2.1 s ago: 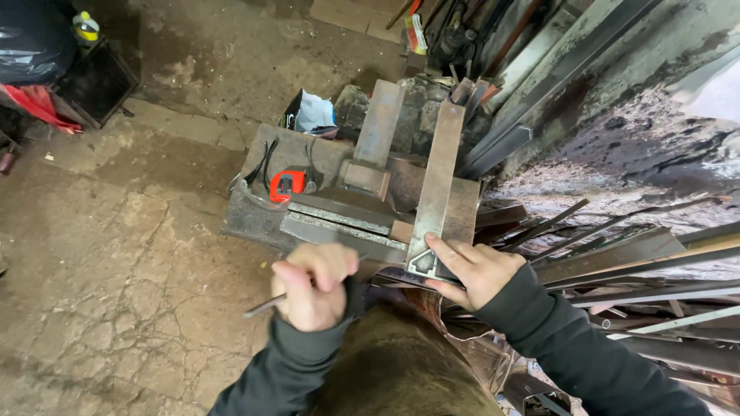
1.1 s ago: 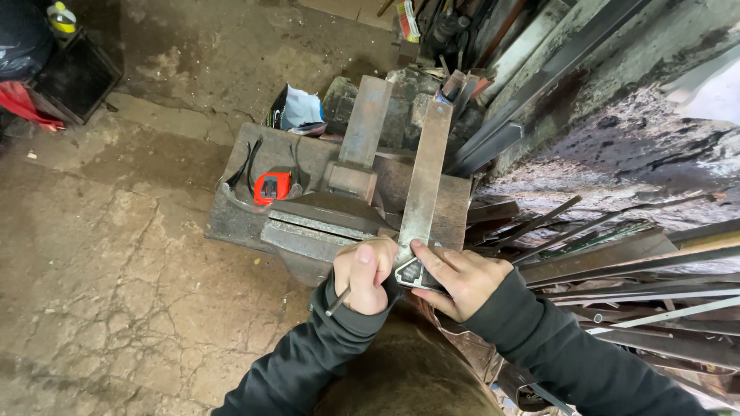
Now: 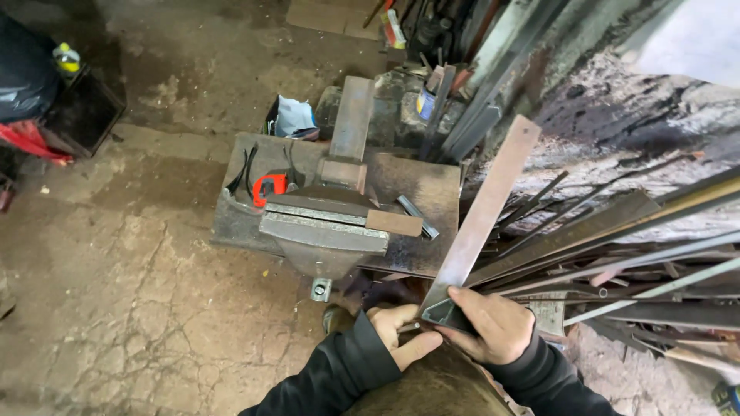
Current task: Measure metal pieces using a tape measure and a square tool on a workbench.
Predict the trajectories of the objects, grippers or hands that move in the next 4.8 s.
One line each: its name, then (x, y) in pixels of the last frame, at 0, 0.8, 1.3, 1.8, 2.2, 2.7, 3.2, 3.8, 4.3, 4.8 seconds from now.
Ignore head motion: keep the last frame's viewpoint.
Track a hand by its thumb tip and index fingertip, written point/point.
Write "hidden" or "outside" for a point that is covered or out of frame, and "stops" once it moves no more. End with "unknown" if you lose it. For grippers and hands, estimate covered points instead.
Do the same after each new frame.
steel try square: (474, 231) (162, 219) (231, 207) (241, 198) (243, 183) stops
thin metal scriber: (409, 328) (146, 308) (197, 241) (199, 226) (253, 230) (384, 238) (301, 229) (235, 222) (230, 211) (354, 260)
rusty brown metal piece: (394, 223) (394, 223) (394, 223) (394, 223) (394, 223) (390, 220) (226, 216) hidden hidden (244, 209)
grey angle iron piece: hidden hidden hidden hidden (404, 216) (404, 216) (404, 216) (406, 211) (412, 219) (390, 238)
steel vise handle: (320, 291) (320, 291) (320, 291) (320, 291) (315, 298) (384, 300) (389, 299) (389, 299) (389, 299) (372, 305)
left hand: (435, 338)/(435, 319) (156, 281)/(163, 288) (215, 243)/(215, 243) (223, 240)/(218, 225) (319, 231)/(306, 204) (375, 226)/(369, 217) (226, 213)/(224, 197) (239, 222)/(238, 209) (249, 207)/(241, 195) (363, 251)/(371, 213)
right hand: (445, 322)/(460, 284) (363, 344)/(373, 323) (370, 343)/(386, 337) (375, 342)/(389, 329) (320, 325)/(325, 297) (411, 324)/(402, 309) (446, 277)/(449, 267) (411, 227)/(416, 220) (420, 220)/(420, 220) (402, 253)/(408, 243)

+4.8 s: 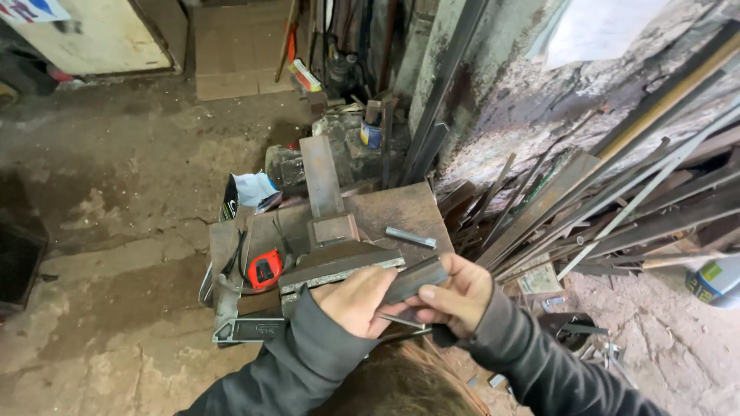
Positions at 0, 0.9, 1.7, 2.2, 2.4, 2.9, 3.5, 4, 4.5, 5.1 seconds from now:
steel try square: (231, 277) (231, 277) (231, 277) (231, 277) (231, 277) (231, 277) (231, 277) (231, 277) (216, 263) (255, 232)
thin metal scriber: (395, 319) (387, 297) (388, 293) (399, 288) (398, 290) (396, 279) (398, 279) (202, 321) (229, 309) (279, 242)
grey angle iron piece: (414, 281) (399, 285) (398, 285) (414, 273) (416, 272) (420, 270) (420, 271) (416, 262) stops
red tape measure: (265, 269) (265, 269) (265, 269) (265, 269) (265, 269) (265, 269) (265, 269) (265, 269) (265, 269) (277, 252)
steel vise handle: (409, 346) (385, 380) (272, 394) (365, 352) (361, 346) (316, 362) (416, 334) (414, 340) (400, 322) (392, 325)
left hand: (398, 306)/(393, 268) (386, 301)/(383, 277) (388, 301)/(384, 280) (398, 288)/(400, 269) (399, 288)/(399, 269) (408, 287)/(403, 265) (402, 289)/(398, 261) (229, 333)/(215, 334) (236, 302)/(224, 292) (284, 268)/(267, 252)
right hand: (427, 289)/(427, 276) (359, 396)/(369, 383) outside/(229, 399) (337, 358)/(336, 326) (361, 349)/(366, 324) (320, 392)/(308, 365) (463, 325)/(474, 302) (421, 332)/(417, 311) (407, 343)/(409, 319) (426, 340)/(441, 341)

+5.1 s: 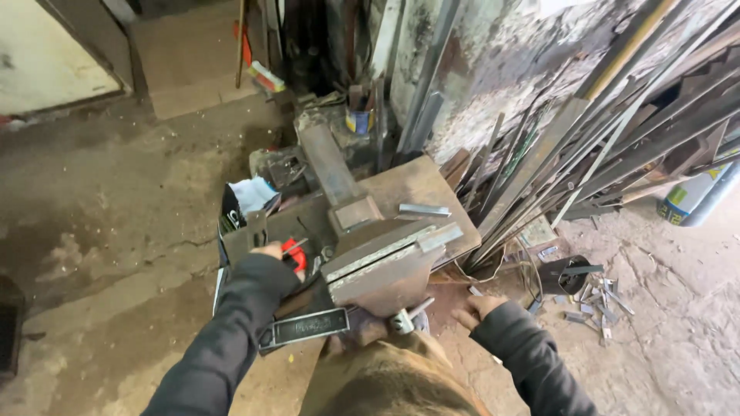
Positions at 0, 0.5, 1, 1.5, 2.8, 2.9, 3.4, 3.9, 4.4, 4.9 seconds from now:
thin metal scriber: (291, 247) (341, 279) (422, 331) (347, 264) (411, 242) (410, 242) (413, 254) (416, 267) (385, 322) (389, 365)
red tape measure: (293, 258) (268, 269) (427, 332) (347, 280) (414, 254) (414, 254) (409, 251) (410, 245) (407, 255) (407, 256)
left hand: (302, 272)/(280, 260) (279, 282)/(256, 233) (440, 354)/(434, 302) (354, 290)/(355, 257) (424, 263)/(410, 237) (425, 263)/(412, 237) (430, 259)/(403, 221) (422, 260)/(404, 223) (417, 283)/(399, 261) (400, 335)/(436, 367)
right hand: (456, 315)/(469, 313) (444, 317)/(457, 314) (453, 318)/(458, 310) (451, 230)/(451, 237) (467, 225)/(447, 214) (465, 227)/(443, 225) (461, 230)/(436, 237) (464, 229)/(436, 232) stops

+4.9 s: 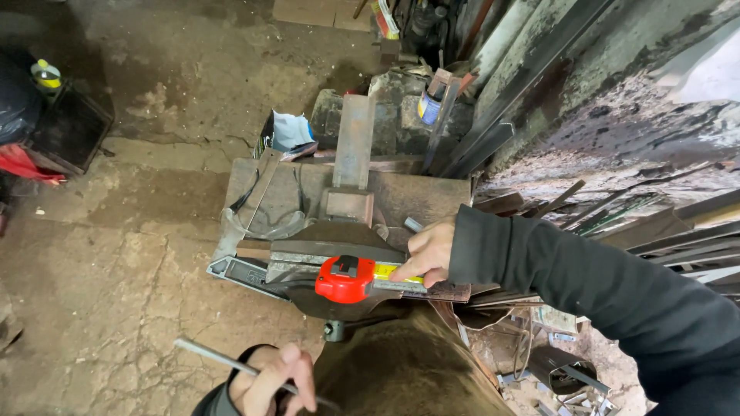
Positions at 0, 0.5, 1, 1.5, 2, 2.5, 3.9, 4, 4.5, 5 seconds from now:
thin metal scriber: (254, 372) (319, 371) (332, 362) (368, 356) (373, 354) (377, 354) (364, 356) (360, 355) (354, 354) (353, 354)
left hand: (283, 351)/(301, 402) (326, 365)/(321, 367) (379, 329)/(382, 317) (399, 309)/(399, 296) (400, 308)/(400, 295) (402, 307)/(401, 294) (392, 324)/(389, 312) (385, 328)/(380, 315) (381, 322)/(377, 307) (381, 319)/(376, 305)

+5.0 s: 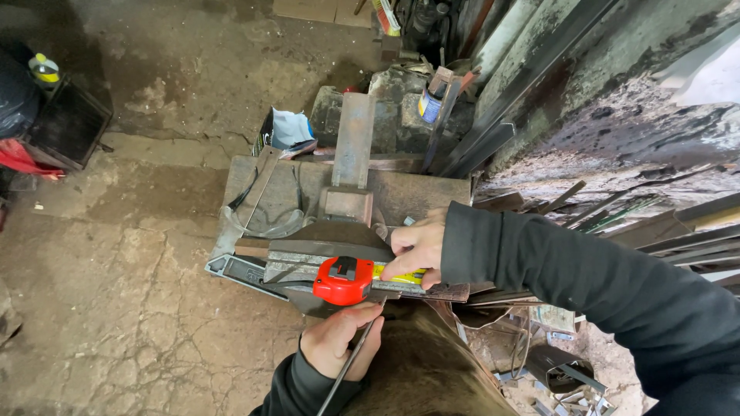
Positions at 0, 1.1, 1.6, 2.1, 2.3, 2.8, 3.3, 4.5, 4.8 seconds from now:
right hand: (431, 291)/(387, 276) (432, 289)/(393, 261) (429, 290)/(394, 261) (429, 290)/(395, 262) (430, 290)/(396, 262) (431, 290)/(399, 263) (431, 290)/(403, 262) (430, 288)/(407, 258) (429, 288)/(409, 257)

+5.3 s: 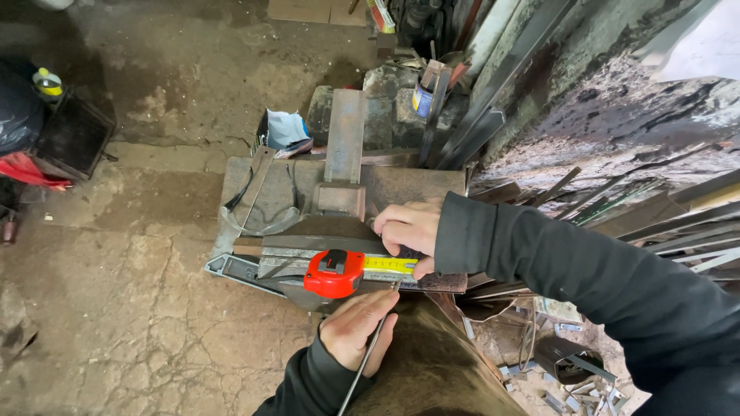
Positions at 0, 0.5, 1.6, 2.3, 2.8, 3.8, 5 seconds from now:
left hand: (389, 315)/(392, 293) (377, 312)/(379, 290) stops

